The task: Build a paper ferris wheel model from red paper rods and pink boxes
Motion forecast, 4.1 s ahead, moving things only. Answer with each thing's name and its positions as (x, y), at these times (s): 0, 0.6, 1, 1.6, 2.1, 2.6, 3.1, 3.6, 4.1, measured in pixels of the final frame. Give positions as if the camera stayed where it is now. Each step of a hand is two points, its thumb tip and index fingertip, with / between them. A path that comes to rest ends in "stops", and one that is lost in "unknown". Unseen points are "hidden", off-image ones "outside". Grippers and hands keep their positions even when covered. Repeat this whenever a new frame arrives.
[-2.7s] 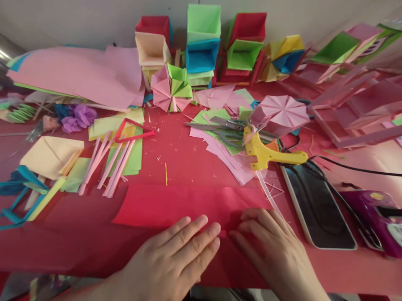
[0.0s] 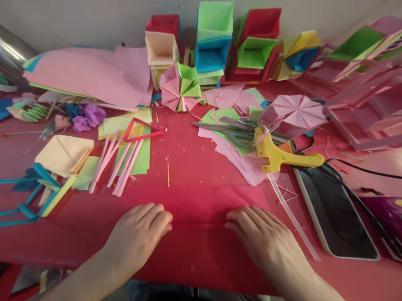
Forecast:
red paper sheet / rod: (196, 206) (195, 210) (194, 209) (194, 209) (192, 199) (190, 198) (199, 198) (192, 202) (200, 204)
left hand: (167, 220)/(167, 223) (193, 262)/(208, 228) (194, 262)/(207, 227) (198, 272)/(209, 228) (141, 216)/(147, 211) (145, 210)/(146, 216) (173, 259)/(179, 219) (162, 265)/(168, 218) (160, 236)/(170, 216)
right hand: (233, 220)/(232, 224) (246, 220)/(246, 224) (266, 225)/(259, 221) (270, 261)/(261, 228) (224, 238)/(209, 227) (199, 221)/(183, 220) (187, 238)/(178, 225) (235, 237)/(210, 219) (248, 238)/(231, 224)

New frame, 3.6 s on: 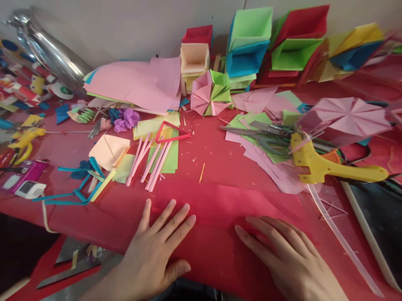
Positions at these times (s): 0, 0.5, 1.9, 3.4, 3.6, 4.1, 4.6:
red paper sheet / rod: (219, 207) (229, 211) (227, 207) stops
left hand: (189, 265)/(195, 220) (188, 236)/(196, 218) (190, 235)/(201, 219) (194, 228)/(211, 217) (201, 233)/(220, 216) (188, 221)/(201, 211) (172, 212)/(176, 207)
right hand: (268, 251)/(239, 228) (285, 254)/(264, 236) (302, 263)/(272, 233) (260, 244)/(233, 216) (259, 246)/(232, 218) (332, 265)/(289, 230) (311, 250)/(284, 232)

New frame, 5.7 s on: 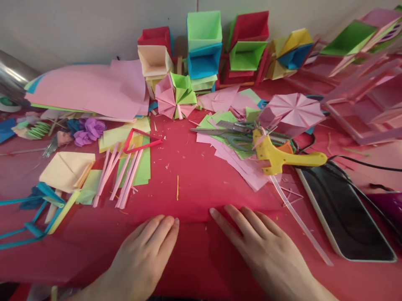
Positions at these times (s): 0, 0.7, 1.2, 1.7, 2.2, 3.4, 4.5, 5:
red paper sheet / rod: (201, 211) (202, 212) (203, 208) (201, 208) (202, 209) (202, 205) (203, 205) (212, 211)
left hand: (164, 237)/(179, 224) (154, 229)/(162, 217) (155, 216)/(157, 216) (162, 228)/(184, 213) (146, 228)/(162, 216) (142, 207)/(166, 200) (148, 233)/(156, 208) (187, 232)/(184, 189)
right hand: (245, 237)/(215, 213) (276, 235)/(259, 219) (264, 210)/(258, 213) (242, 227)/(215, 209) (282, 228)/(255, 211) (261, 201)/(248, 200) (280, 228)/(255, 210) (265, 246)/(262, 246)

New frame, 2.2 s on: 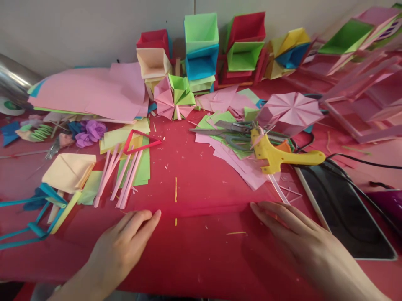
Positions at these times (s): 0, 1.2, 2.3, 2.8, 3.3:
red paper sheet / rod: (201, 208) (201, 204) (201, 204) (210, 210) (184, 200)
left hand: (146, 227)/(162, 215) (141, 206)/(165, 199) (148, 232)/(155, 207) (186, 231)/(182, 188) (172, 177)/(180, 171)
right hand: (280, 225)/(253, 209) (258, 200)/(246, 198) (278, 226)/(253, 208) (262, 244)/(261, 244) (214, 256)/(211, 248)

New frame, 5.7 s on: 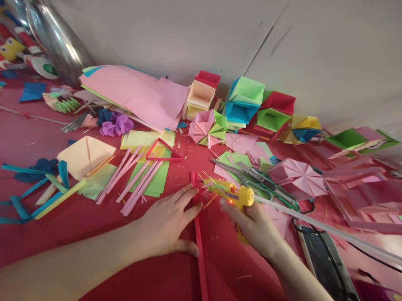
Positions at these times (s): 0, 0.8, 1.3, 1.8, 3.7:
red paper sheet / rod: (199, 234) (199, 239) (198, 244) (199, 247) (199, 263)
yellow hot glue gun: (232, 194) (231, 194) (236, 214) (245, 242) outside
left hand: (204, 262)/(201, 203) (203, 259)/(200, 204) (198, 256)/(196, 207) (198, 258)/(193, 211) (199, 278)/(193, 208)
right hand: (222, 200)/(233, 217) (221, 200)/(233, 221) (225, 221)/(235, 238) (234, 254)/(244, 273) outside

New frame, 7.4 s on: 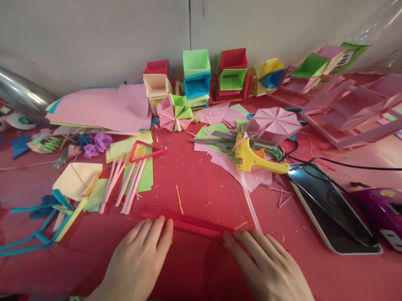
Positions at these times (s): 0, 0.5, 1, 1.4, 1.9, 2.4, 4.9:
red paper sheet / rod: (196, 227) (203, 229) (210, 228) (216, 232) (216, 233) (214, 232) (198, 224)
left hand: (156, 238)/(172, 223) (163, 227)/(176, 227) (172, 230)/(189, 224) (207, 265)/(213, 236) (203, 262)/(213, 237) (207, 262)/(214, 236) (142, 255)/(161, 224)
right hand: (248, 256)/(227, 240) (255, 247)/(236, 239) (248, 245)/(226, 235) (242, 267)/(225, 243) (284, 284)/(253, 248) (291, 239)/(281, 227) unknown

